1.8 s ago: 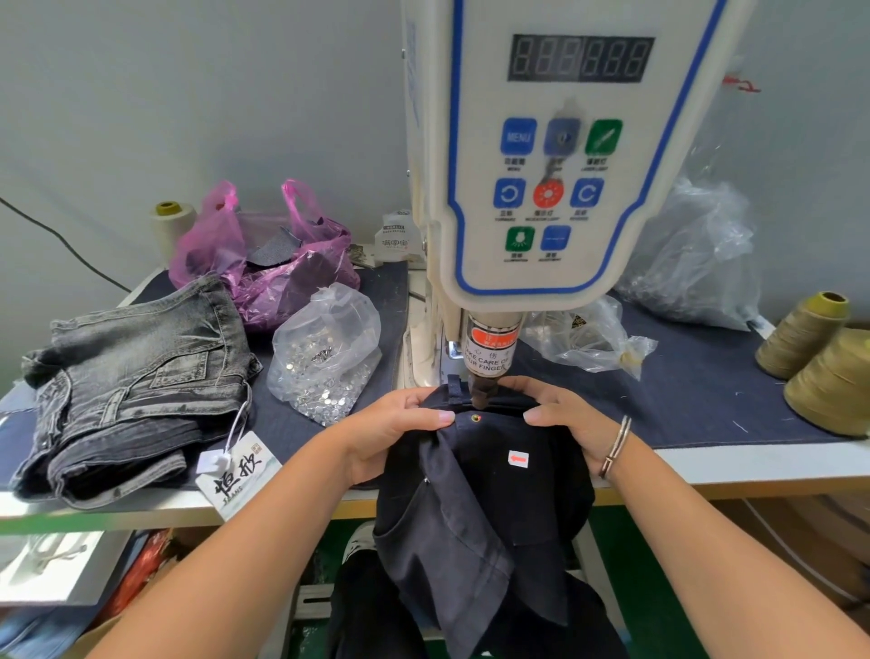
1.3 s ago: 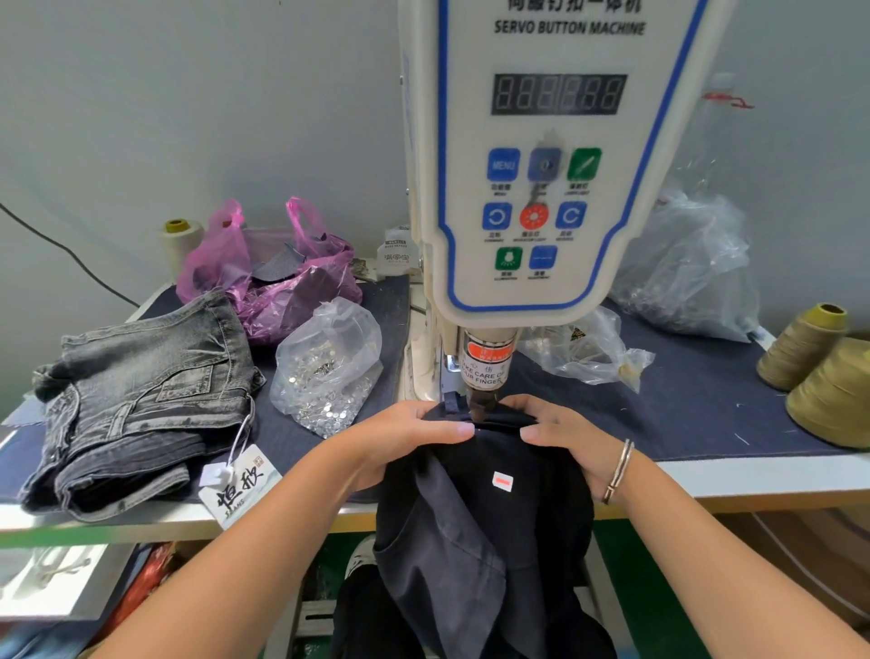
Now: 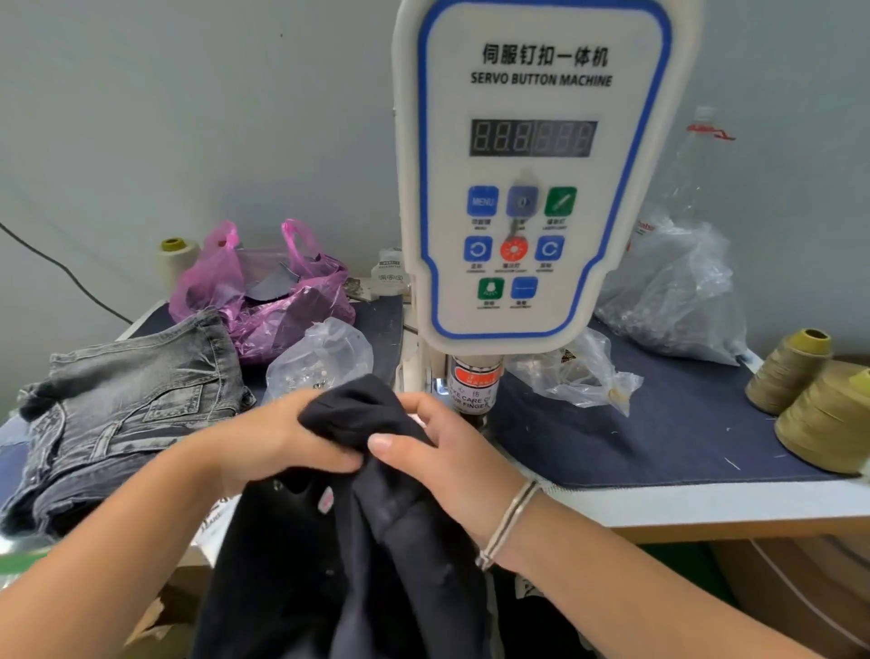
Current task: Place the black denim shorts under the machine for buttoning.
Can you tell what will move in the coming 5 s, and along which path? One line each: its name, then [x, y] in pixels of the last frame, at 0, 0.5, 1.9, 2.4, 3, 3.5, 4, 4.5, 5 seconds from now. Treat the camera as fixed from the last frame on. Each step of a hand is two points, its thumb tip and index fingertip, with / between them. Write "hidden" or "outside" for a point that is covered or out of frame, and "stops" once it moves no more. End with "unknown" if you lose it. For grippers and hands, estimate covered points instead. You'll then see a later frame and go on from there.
black denim shorts: [356, 537] [280, 475] [290, 467] stops
small copper rivet cap: hidden hidden hidden [561, 368] [469, 448] stops
left hand: [354, 475]/[383, 433] [188, 293]/[207, 268] [410, 445]/[415, 440] [410, 448]/[414, 444] [463, 451]/[471, 449] [461, 440]/[473, 447] [467, 437]/[470, 443] [463, 443]/[472, 452] [465, 434]/[474, 439]
right hand: [367, 446]/[366, 408] [576, 397]/[568, 423] [572, 366]/[570, 367] [565, 365]/[567, 372] [471, 451]/[469, 447] [459, 455]/[462, 443] [504, 443]/[506, 422] [523, 453]/[520, 443] [524, 455]/[520, 447]

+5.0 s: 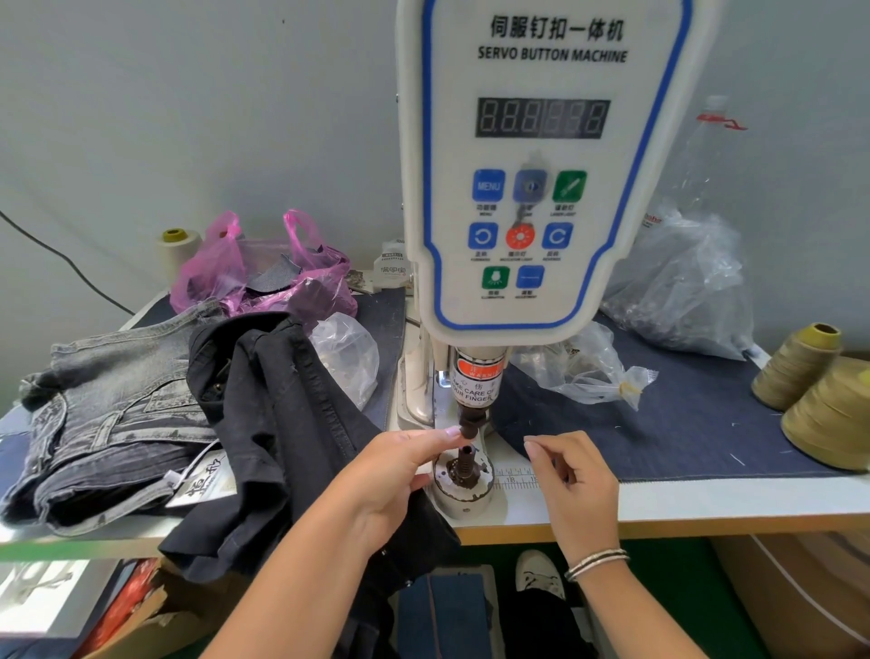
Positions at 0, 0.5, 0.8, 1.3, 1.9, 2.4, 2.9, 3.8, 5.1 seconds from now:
small silver rivet tack: hidden hidden hidden hidden hidden hidden hidden [361, 381] [465, 446]
left hand: [467, 427]/[476, 431] [465, 434]/[481, 438] [438, 416]/[461, 416] [327, 396]/[334, 370] [308, 367]/[284, 388] [312, 381]/[321, 391] [305, 376]/[316, 378] [359, 383]/[360, 386] [466, 427]/[450, 429]
right hand: [527, 449]/[522, 440] [525, 451]/[523, 444] [524, 451]/[522, 446] [510, 414]/[500, 411] [504, 398]/[492, 397] stops

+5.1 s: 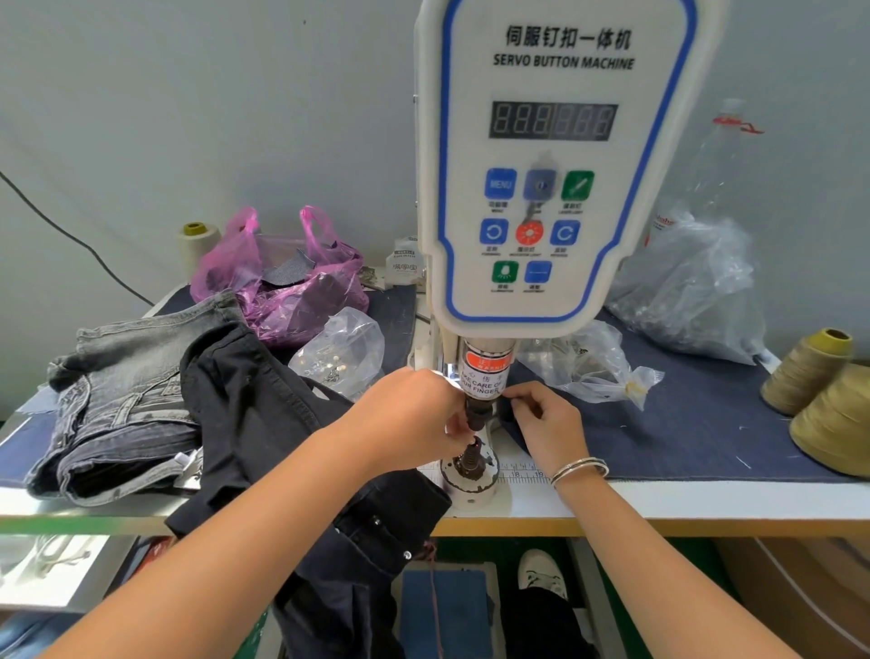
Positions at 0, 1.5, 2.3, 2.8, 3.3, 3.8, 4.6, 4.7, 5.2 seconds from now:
black denim shorts: [306, 469] [309, 503] [301, 507] [347, 524] [409, 536] [429, 548] [567, 533] [563, 526] [530, 539]
left hand: [473, 420]/[458, 422] [329, 356]/[371, 359] [346, 402]/[331, 399] [390, 365]/[401, 389] [414, 434]/[393, 441] [414, 427]/[379, 448] [477, 498]/[453, 482] [484, 486]/[460, 467] [459, 441]/[467, 453]
right hand: [516, 399]/[502, 393] [525, 396]/[509, 388] [336, 527]/[376, 393] [471, 518]/[439, 485] [493, 477]/[485, 491] [517, 469]/[506, 468] [556, 385]/[554, 396] [564, 371]/[559, 380] [603, 430]/[580, 405]

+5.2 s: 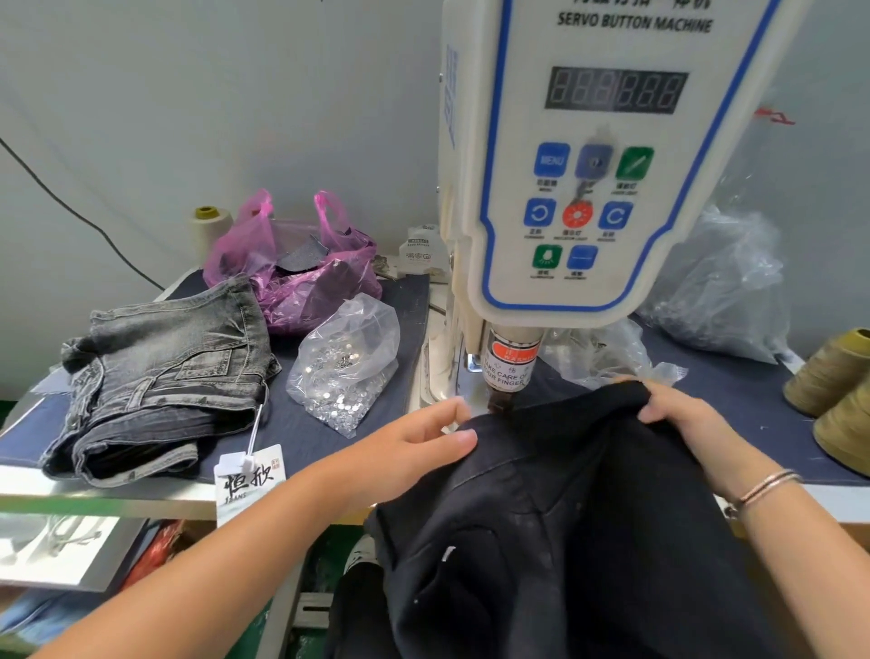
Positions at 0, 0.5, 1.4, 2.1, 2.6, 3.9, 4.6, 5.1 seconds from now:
black denim shorts: [564, 537] [493, 591] [496, 553] [480, 518] [478, 518] [468, 528] stops
left hand: [480, 434]/[487, 446] [513, 450]/[508, 468] [476, 495]/[473, 499] [467, 431]/[465, 428] [447, 434]/[453, 430] [445, 437]/[460, 422] stops
right hand: [627, 427]/[603, 401] [494, 559]/[471, 474] [508, 446]/[490, 471] [504, 440]/[490, 426] [498, 437]/[485, 431] [502, 422]/[490, 424] stops

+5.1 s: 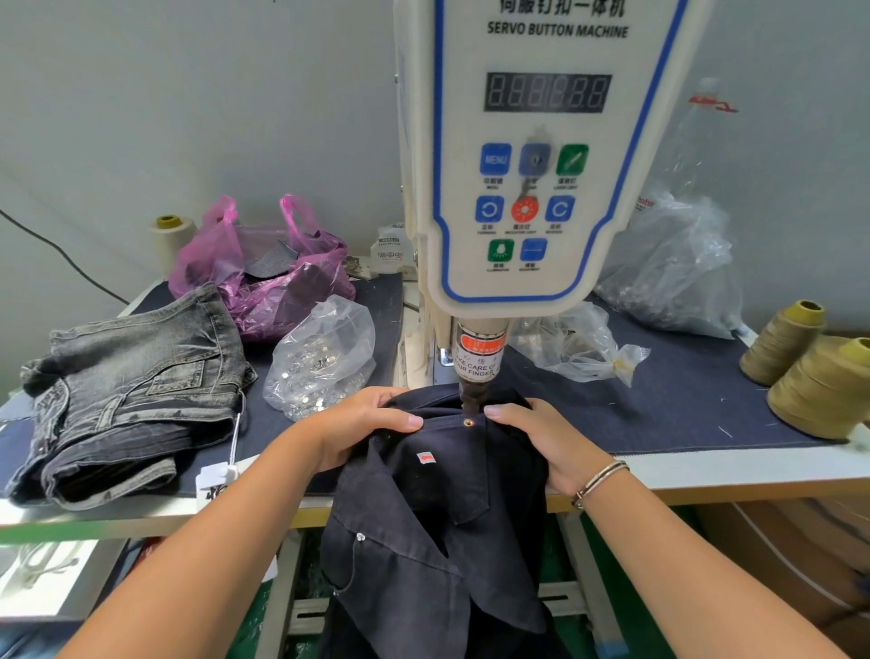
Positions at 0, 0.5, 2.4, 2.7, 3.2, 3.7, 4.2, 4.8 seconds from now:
black denim shorts: [439, 516] [440, 513] [157, 436] [164, 433] [184, 467] stops
navy blue fabric strip: [272, 260] [272, 260] [272, 260] [272, 260] [264, 267] [257, 231] [289, 361] [271, 334]
left hand: [424, 429]/[438, 413] [424, 428]/[439, 415] [129, 251]/[131, 268] [172, 262]/[117, 242] [250, 276]/[242, 278] [239, 187]/[250, 192] [299, 332]/[292, 332] [212, 344]/[211, 356]
right hand: [479, 411]/[468, 417] [479, 415]/[469, 418] [172, 375]/[194, 291] [242, 431]/[200, 385] [239, 433]/[203, 392] [253, 353]/[242, 331] [298, 302]/[304, 296] [366, 292]/[362, 272]

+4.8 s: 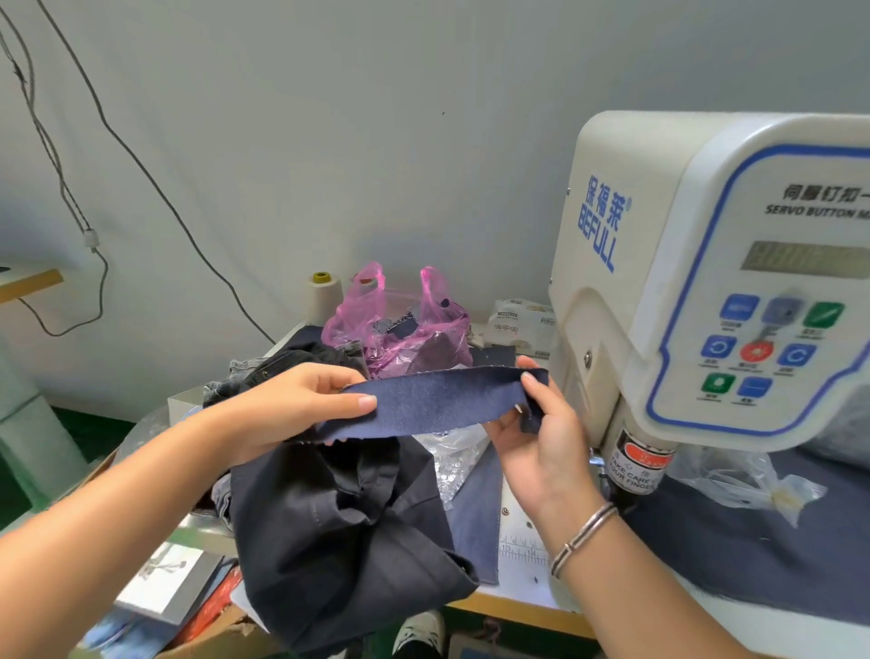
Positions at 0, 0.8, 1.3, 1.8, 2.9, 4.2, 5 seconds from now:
black denim shorts: [347, 516] [347, 516] [341, 523] [348, 523] [332, 465] [364, 539] [358, 542]
navy blue fabric strip: [428, 402] [419, 403] [406, 458] [390, 397] [301, 566] [397, 484] [394, 481]
left hand: [383, 405]/[381, 415] [384, 427]/[365, 397] [315, 402]/[332, 385] [345, 360]/[337, 318] [260, 295]/[276, 313] [359, 367]/[373, 347] [377, 366]/[369, 352]
right hand: [513, 373]/[516, 356] [410, 399]/[403, 398] [365, 412]/[343, 403] [378, 353]/[366, 341] [318, 545]/[295, 557] [407, 387]/[389, 349] [384, 396]/[369, 345]

